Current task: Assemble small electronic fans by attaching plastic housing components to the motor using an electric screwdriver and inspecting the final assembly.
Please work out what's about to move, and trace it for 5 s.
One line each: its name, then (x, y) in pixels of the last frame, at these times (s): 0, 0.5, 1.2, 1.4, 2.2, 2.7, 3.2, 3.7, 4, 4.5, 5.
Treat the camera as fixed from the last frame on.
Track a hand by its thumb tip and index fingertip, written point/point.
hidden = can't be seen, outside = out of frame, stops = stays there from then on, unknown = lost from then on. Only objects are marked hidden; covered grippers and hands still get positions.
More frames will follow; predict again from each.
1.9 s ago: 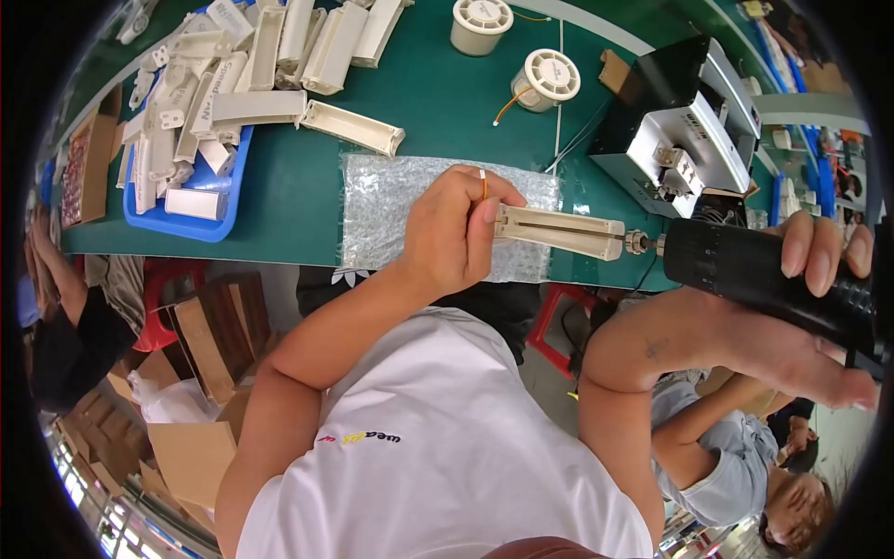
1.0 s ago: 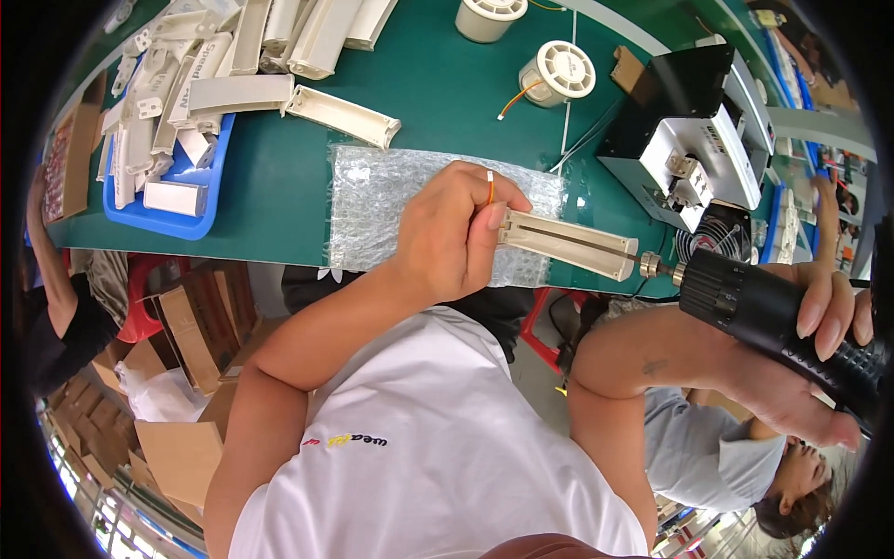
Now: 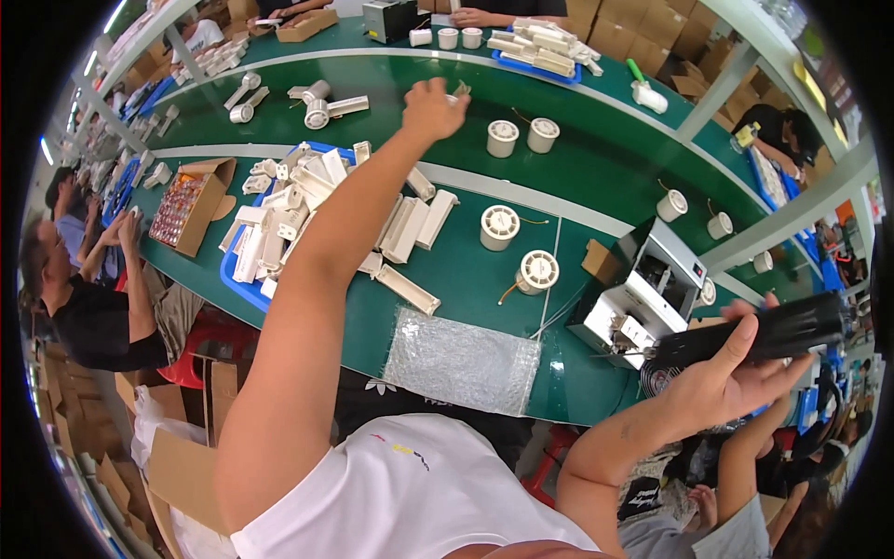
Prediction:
black electric screwdriver: (747, 338) (764, 306) (764, 306) (764, 306) (764, 306) (764, 306) (764, 306) (764, 306) (764, 306) (752, 238) (740, 370)
white fan with attached handle: (455, 96) (443, 128) stops
round white fan motor: (499, 226) (504, 222) (426, 294) (459, 353) (480, 366) (484, 371) (483, 367) (454, 361) (468, 361) (491, 361) (487, 365)
white plastic fan handle housing: (407, 231) (429, 224) (514, 344) (551, 348) (528, 350) (510, 353) (496, 348) (482, 358) (502, 360) (519, 354) (513, 350)
left hand: (455, 100)/(431, 90) (514, 236)/(520, 205) (403, 253)/(419, 259) (470, 336)/(471, 336) (495, 389)/(500, 329) (502, 390)/(507, 332) (506, 386)/(505, 335) (465, 376)/(471, 358) (461, 338)/(462, 332) (488, 326)/(485, 327) (479, 326)/(478, 333)
right hand: (758, 327)/(801, 325) (436, 240)/(427, 217) (502, 342)/(507, 299) (543, 346)/(567, 304) (504, 364)/(533, 330) (496, 374)/(514, 339) (488, 374)/(505, 341) (470, 383)/(484, 352) (480, 381)/(495, 350) (698, 282)/(768, 286) (801, 364)/(820, 334)

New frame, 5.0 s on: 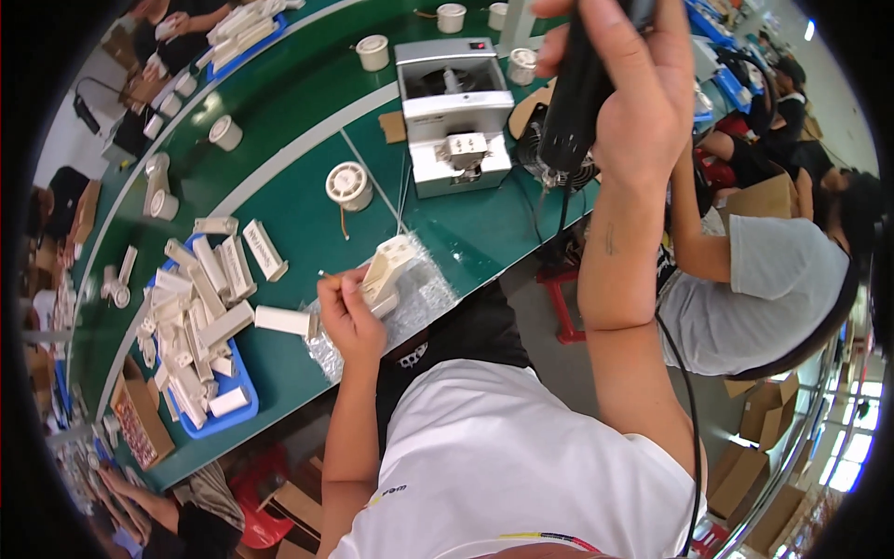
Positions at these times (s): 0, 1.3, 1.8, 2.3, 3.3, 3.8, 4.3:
black electric screwdriver: (587, 77) (425, 163) (443, 200) (615, 59) (455, 140) (448, 163) (467, 74)
right hand: outside (468, 10)/(378, 66) (586, 197)/(426, 68) (718, 5)/outside (625, 107)/(465, 34) (597, 152)/(411, 110) outside

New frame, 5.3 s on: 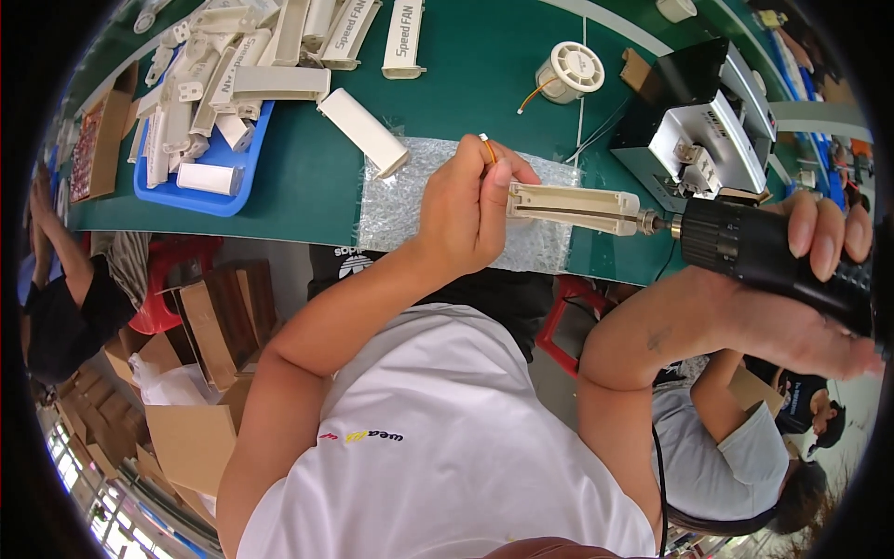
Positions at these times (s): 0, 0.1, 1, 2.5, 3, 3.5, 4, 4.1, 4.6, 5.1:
black electric screwdriver: (768, 254) (765, 262) (840, 242) (865, 222) stops
round white fan motor: (514, 221) (509, 216) outside outside stops
white plastic fan handle housing: (576, 208) (570, 206) outside outside stops
round white fan motor: outside outside outside (138, 184) (254, 165) (343, 134) (461, 186) (456, 177) (500, 213) (515, 222)
white plastic fan handle housing: (405, 36) (405, 36) (405, 36) (405, 36) (406, 62) (513, 105) (568, 187) (585, 210) (547, 184) (529, 177)
left hand: (506, 164)/(503, 175) (502, 163)/(500, 173) outside (98, 199)/(110, 169) (194, 148)/(222, 130) (363, 121)/(360, 101) (494, 218)/(502, 129) (507, 208)/(490, 116) (526, 251)/(514, 138) (529, 257)/(513, 133)
right hand: (864, 380)/(871, 250) (846, 423)/(867, 266) unknown

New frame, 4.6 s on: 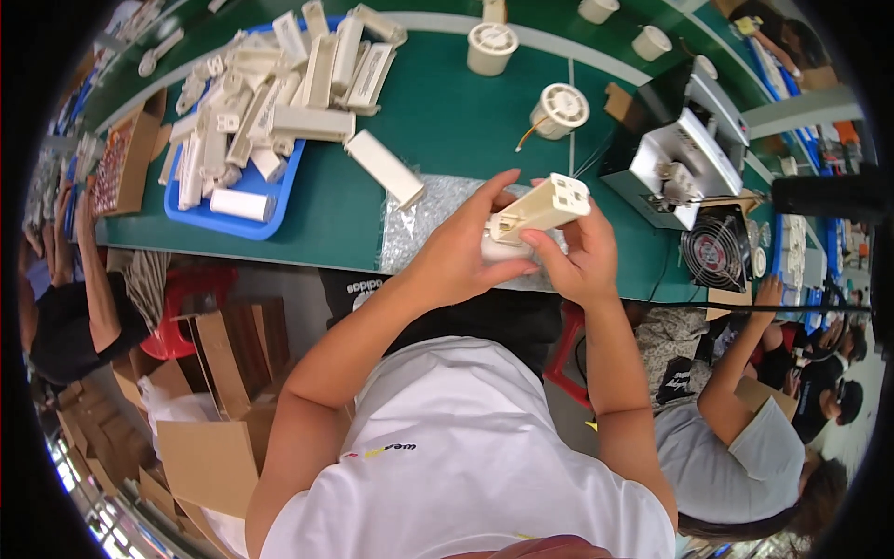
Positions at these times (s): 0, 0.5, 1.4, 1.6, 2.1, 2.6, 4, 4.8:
black electric screwdriver: (824, 196) (824, 196) (824, 196) (824, 196) (855, 251) (793, 156) (824, 204) (744, 218)
round white fan motor: (504, 242) (515, 248) (493, 252) (492, 255) (497, 236) (498, 241) (509, 242) (519, 241)
white plastic fan handle housing: (541, 208) (522, 201) (537, 247) (543, 253) (545, 219) (544, 214) (561, 217) (569, 223)
left hand: (528, 272)/(513, 173) (531, 278)/(511, 168) (504, 275)/(510, 249) (494, 245)/(496, 239) (490, 187)/(491, 198) (483, 191)/(490, 206) (501, 196)/(505, 209) (510, 201)/(517, 209)
right hand: (524, 234)/(535, 190) (520, 235)/(527, 189) (512, 262)/(525, 226) (511, 275)/(531, 233) (843, 211)/(872, 245) unknown

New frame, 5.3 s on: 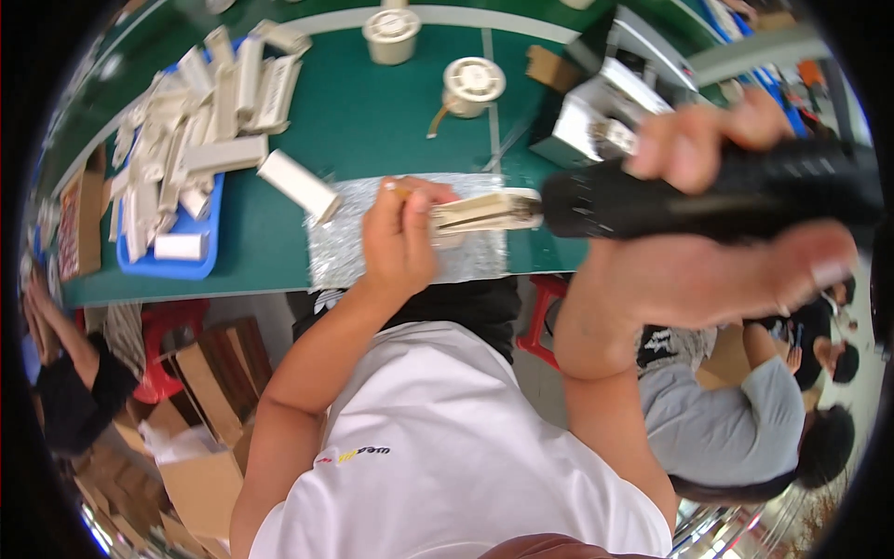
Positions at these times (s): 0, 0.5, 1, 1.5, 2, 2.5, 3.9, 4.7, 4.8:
black electric screwdriver: (691, 196) (747, 91) (715, 197) (709, 196) (796, 217) (792, 169) (786, 125) stops
white fan with attached handle: (391, 32) (391, 32) (391, 32) (391, 32) (391, 32) (391, 32) outside outside outside
round white fan motor: (444, 232) (428, 237) (454, 237) (460, 236) (405, 191) outside outside stops
white plastic fan handle housing: (486, 212) (489, 210) (487, 218) (478, 217) (455, 175) hidden outside stops
round white fan motor: outside outside outside outside outside outside hidden (324, 231) (388, 245)
white plastic fan handle housing: (299, 186) (299, 186) (299, 186) (299, 186) (299, 186) (299, 186) (299, 186) (457, 130) (517, 125)
left hand: (414, 194)/(428, 199) (409, 198)/(418, 200) (430, 203)/(436, 206) (433, 200)/(436, 207) (401, 143)/(398, 142) outside unknown

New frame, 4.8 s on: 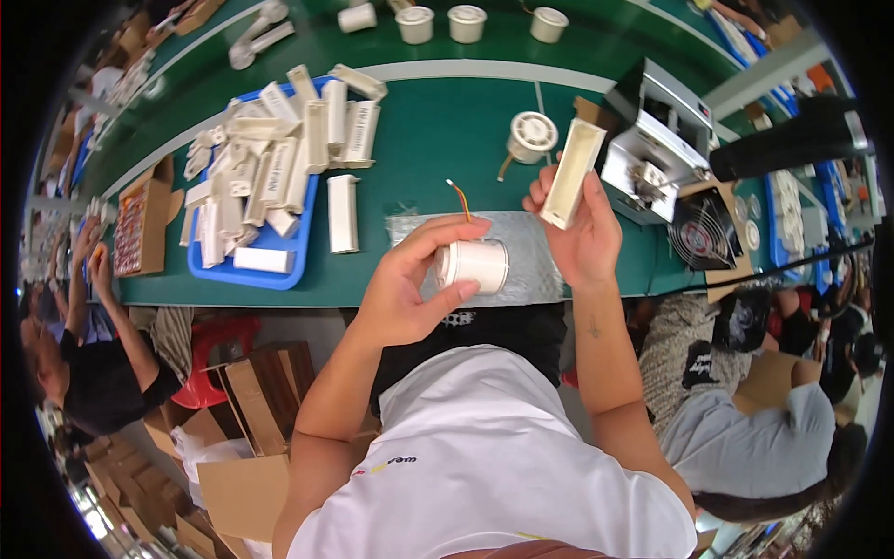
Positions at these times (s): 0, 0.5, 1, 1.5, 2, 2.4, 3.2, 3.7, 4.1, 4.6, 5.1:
black electric screwdriver: (789, 143) (789, 143) (789, 143) (789, 143) (789, 143) (789, 143) (789, 143) (799, 172) (739, 133) (703, 172) (686, 174)
round white fan motor: (474, 267) (515, 310) (499, 258) (493, 263) (493, 265) (499, 264) (494, 264) (501, 255) (499, 255) (495, 252) (488, 245)
white plastic fan handle housing: (573, 173) (570, 193) (550, 221) (520, 230) (518, 246) (514, 241) (521, 249) (521, 231) (514, 234) (533, 232) (528, 225)
left hand: (467, 283)/(473, 225) (508, 331)/(551, 289) (502, 287)/(502, 216) (513, 292)/(498, 195) (523, 289)/(494, 192) (523, 276)/(497, 205) (475, 234)/(474, 240) (471, 223)/(472, 233) (460, 225)/(467, 234) (478, 222)/(482, 229) (475, 218)/(475, 227)
right hand: (593, 170)/(556, 155) (596, 196)/(562, 177) (534, 248)/(552, 202) (511, 264)/(519, 219) (511, 271)/(513, 232) (503, 265)/(513, 226) (613, 232)/(666, 203) (838, 143)/(843, 149) (796, 79)/(811, 74) (840, 207)/(748, 124) (811, 205)/(717, 108)

